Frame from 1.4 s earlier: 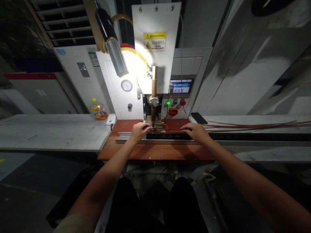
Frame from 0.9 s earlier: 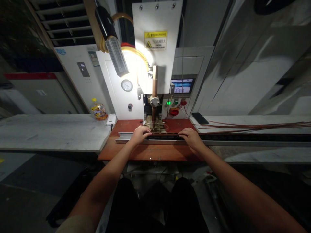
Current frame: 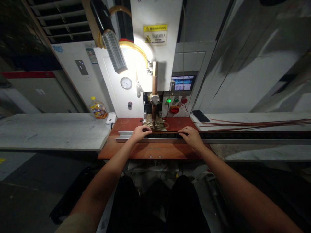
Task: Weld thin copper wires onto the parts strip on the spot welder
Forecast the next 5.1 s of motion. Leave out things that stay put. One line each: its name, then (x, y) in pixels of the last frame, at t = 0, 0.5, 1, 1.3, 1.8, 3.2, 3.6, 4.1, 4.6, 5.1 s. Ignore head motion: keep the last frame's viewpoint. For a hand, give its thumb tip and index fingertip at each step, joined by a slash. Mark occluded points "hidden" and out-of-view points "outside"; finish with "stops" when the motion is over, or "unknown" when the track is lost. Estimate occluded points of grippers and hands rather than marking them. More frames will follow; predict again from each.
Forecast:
thin copper wire: (170, 132) (170, 132) (170, 132) (170, 132) (170, 132) (180, 132) stops
left hand: (152, 132)/(151, 132) (153, 133)/(152, 131) (153, 133)/(152, 131) (152, 131)/(152, 131) (152, 133)/(152, 131) (161, 139)/(157, 133) stops
right hand: (180, 132)/(177, 134) (180, 133)/(178, 134) (180, 132)/(178, 134) (180, 132)/(178, 134) (181, 133)/(178, 134) (159, 137)/(160, 134) stops

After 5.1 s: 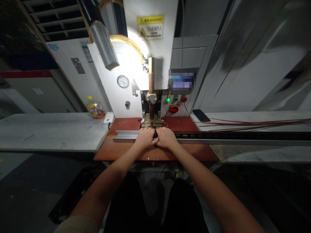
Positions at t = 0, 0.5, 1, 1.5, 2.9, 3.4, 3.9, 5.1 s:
long metal rail with black parts strip: (218, 137) (217, 138) (217, 137) (215, 139) (212, 137) (215, 138) (212, 137) (211, 137)
thin copper wire: (179, 132) (179, 133) (180, 133) (186, 133) (182, 132) (180, 133) (179, 132) (182, 133)
left hand: (158, 139)/(154, 134) (158, 139)/(154, 134) (159, 141)/(154, 133) (160, 140)/(152, 135) (154, 140)/(147, 133) (157, 141)/(152, 134) (158, 140)/(152, 134) (151, 141)/(145, 133)
right hand: (157, 138)/(158, 135) (157, 139)/(157, 135) (157, 141)/(157, 134) (158, 143)/(165, 134) (155, 141)/(160, 131) (155, 141)/(156, 134) (154, 141)/(156, 134) (153, 142)/(159, 133)

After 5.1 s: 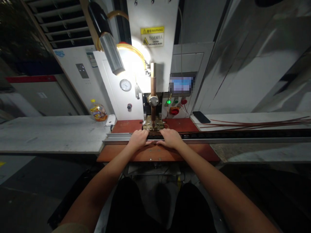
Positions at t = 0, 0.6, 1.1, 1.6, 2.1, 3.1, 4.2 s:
long metal rail with black parts strip: (212, 137) (211, 138) (214, 137) (213, 137) (212, 138) (209, 138) (203, 136)
left hand: (153, 141)/(147, 134) (154, 143)/(148, 134) (163, 142)/(156, 134) (162, 140)/(157, 134) (162, 141)/(156, 135) (161, 144)/(154, 135) (153, 142)/(148, 132)

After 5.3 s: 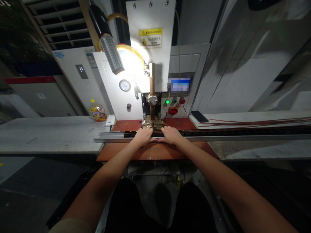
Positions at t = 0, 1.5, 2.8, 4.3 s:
long metal rail with black parts strip: (205, 135) (205, 135) (200, 134) (199, 134)
left hand: (158, 140)/(152, 132) (156, 139)/(150, 133) (151, 141)/(144, 132) (158, 141)/(151, 132)

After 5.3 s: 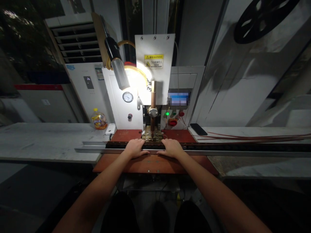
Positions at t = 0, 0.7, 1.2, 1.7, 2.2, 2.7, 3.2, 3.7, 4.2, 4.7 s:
long metal rail with black parts strip: (196, 148) (196, 148) (194, 149) (196, 148) (193, 148) (192, 148) (193, 148) (192, 149) (191, 147) (190, 147)

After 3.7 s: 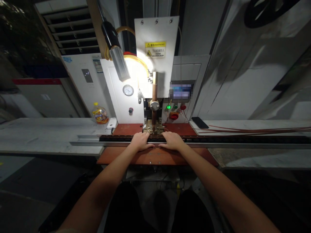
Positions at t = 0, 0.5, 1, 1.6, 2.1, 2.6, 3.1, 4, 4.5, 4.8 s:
thin copper wire: (183, 136) (185, 135) (186, 135) (185, 135) (185, 135) (188, 134) (188, 135) (187, 135) (175, 136) (173, 135)
left hand: (155, 146)/(148, 137) (149, 146)/(142, 137) (146, 146)/(141, 137) (148, 147)/(144, 136) (153, 147)/(147, 136) (150, 146)/(145, 137) (144, 145)/(140, 136) stops
right hand: (158, 146)/(162, 137) (161, 145)/(166, 136) (162, 145)/(168, 136) (161, 144)/(167, 136) (161, 144)/(167, 137) (165, 145)/(167, 135) (164, 143)/(170, 135) (165, 144)/(168, 135) (177, 143)/(179, 135) (179, 138)/(178, 133)

